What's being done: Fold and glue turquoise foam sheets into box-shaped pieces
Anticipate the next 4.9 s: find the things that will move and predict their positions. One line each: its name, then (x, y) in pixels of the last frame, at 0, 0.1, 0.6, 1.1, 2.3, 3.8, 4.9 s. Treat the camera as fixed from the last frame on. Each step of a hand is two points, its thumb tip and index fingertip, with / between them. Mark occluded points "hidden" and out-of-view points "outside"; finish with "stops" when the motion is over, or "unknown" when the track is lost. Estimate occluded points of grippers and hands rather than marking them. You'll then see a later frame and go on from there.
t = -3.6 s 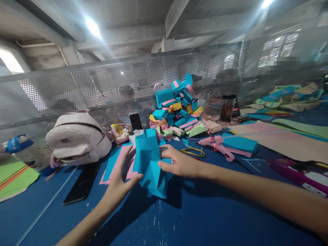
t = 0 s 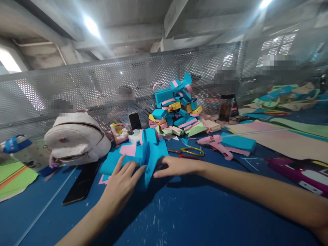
turquoise foam sheet with creases: (140, 161) (141, 160) (140, 162) (137, 159) (149, 172) (147, 164) (145, 164)
left hand: (132, 176)/(147, 165) (132, 174)/(144, 168) (126, 167)/(133, 167) (122, 163)/(126, 160) (142, 183)/(140, 190) (134, 171)/(132, 153) (141, 178)/(139, 178)
right hand: (155, 176)/(152, 174) (159, 171)/(153, 163) (157, 169)/(152, 164) (159, 171)/(150, 170) (163, 177)/(168, 182) (156, 164)/(158, 162) (157, 172)/(158, 171)

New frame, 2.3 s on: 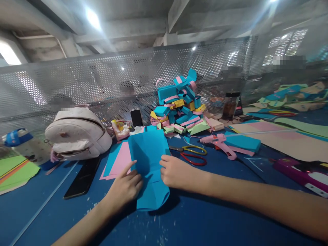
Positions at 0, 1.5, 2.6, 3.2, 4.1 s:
turquoise foam sheet with creases: (150, 169) (148, 161) stops
left hand: (143, 180)/(141, 187) (135, 168)/(133, 150) (142, 175)/(140, 175) (146, 175)/(148, 172) (153, 176)/(154, 181)
right hand: (164, 174)/(170, 179) (157, 161)/(159, 160) (158, 170)/(159, 168) (157, 172)/(157, 168) (156, 178)/(157, 177)

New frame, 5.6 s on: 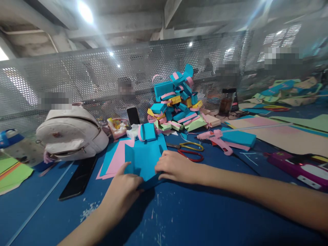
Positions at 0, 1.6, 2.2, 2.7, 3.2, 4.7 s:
turquoise foam sheet with creases: (144, 164) (132, 168) (140, 175) (139, 171) (140, 176) (139, 182)
left hand: (139, 185)/(140, 190) (119, 188)/(127, 185) (126, 192)/(132, 193) (129, 164)/(126, 163) (135, 164)/(128, 152) (139, 169)/(141, 161)
right hand: (159, 180)/(161, 175) (156, 177)/(165, 180) (156, 172)/(156, 171) (156, 158)/(154, 151) (153, 160)/(155, 159) (152, 162)/(153, 160)

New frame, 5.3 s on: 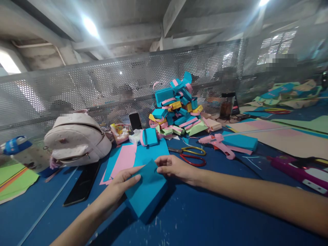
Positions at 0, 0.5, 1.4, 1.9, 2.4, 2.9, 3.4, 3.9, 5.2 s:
turquoise foam sheet with creases: (146, 189) (145, 185) (146, 188) (146, 192) (143, 193) (145, 193) (139, 185) (136, 183) (143, 181)
left hand: (145, 174)/(150, 165) (142, 170)/(145, 161) (143, 173)/(138, 172) (144, 174)/(142, 172) (141, 177)/(141, 169) (143, 190)/(145, 179) (154, 207)/(158, 197) (148, 200)/(157, 185) (154, 210)/(158, 193)
right hand: (155, 171)/(155, 167) (154, 175)/(153, 169) (154, 174)/(167, 177) (155, 176)/(151, 166) (159, 189)/(153, 180) (160, 193)/(156, 189) (160, 194)/(156, 190) (160, 195)/(150, 183) (156, 210)/(154, 194)

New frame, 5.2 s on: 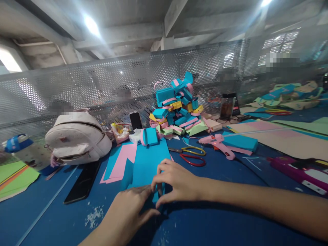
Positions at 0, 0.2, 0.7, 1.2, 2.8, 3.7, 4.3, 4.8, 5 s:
turquoise foam sheet with creases: (143, 180) (141, 180) (136, 173) (141, 174) (155, 200) (149, 186) (150, 187) (149, 184) (149, 185)
left hand: (154, 209)/(158, 192) (139, 205)/(150, 200) (144, 186)/(152, 173) (147, 187)/(150, 168) (152, 245)/(157, 213) (162, 238)/(167, 202) (162, 240)/(169, 205) (161, 240)/(170, 208) (161, 238)/(169, 209)
right hand: (156, 208)/(154, 192) (157, 208)/(154, 195) (155, 185)/(151, 181) (156, 176)/(153, 178) (192, 217)/(177, 211) (186, 206)/(175, 203) (195, 233)/(174, 230) (190, 219)/(175, 219) (197, 238)/(179, 238)

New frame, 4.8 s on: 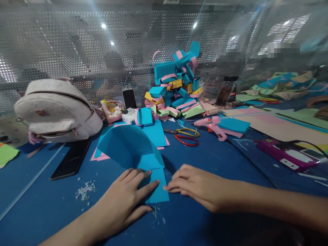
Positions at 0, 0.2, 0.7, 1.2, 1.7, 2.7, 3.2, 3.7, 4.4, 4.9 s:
turquoise foam sheet with creases: (141, 161) (141, 162) (149, 161) (146, 159) (142, 134) (148, 144) (142, 141) (141, 132) (144, 139) (143, 143)
left hand: (152, 209)/(161, 182) (151, 208)/(160, 183) (134, 209)/(156, 194) (123, 189)/(147, 176) (135, 156)/(142, 150) (137, 162)/(141, 162) (139, 157)/(141, 158) (141, 151)/(134, 137) (144, 151)/(137, 141) (145, 154)/(138, 136)
right hand: (181, 191)/(167, 191) (187, 206)/(169, 208) (168, 180)/(154, 174) (168, 176)/(152, 169) (157, 147)/(154, 148) (163, 156)/(160, 157) (159, 152)/(158, 151) (158, 147)/(163, 144) (157, 154)/(161, 149) (159, 149)/(164, 151)

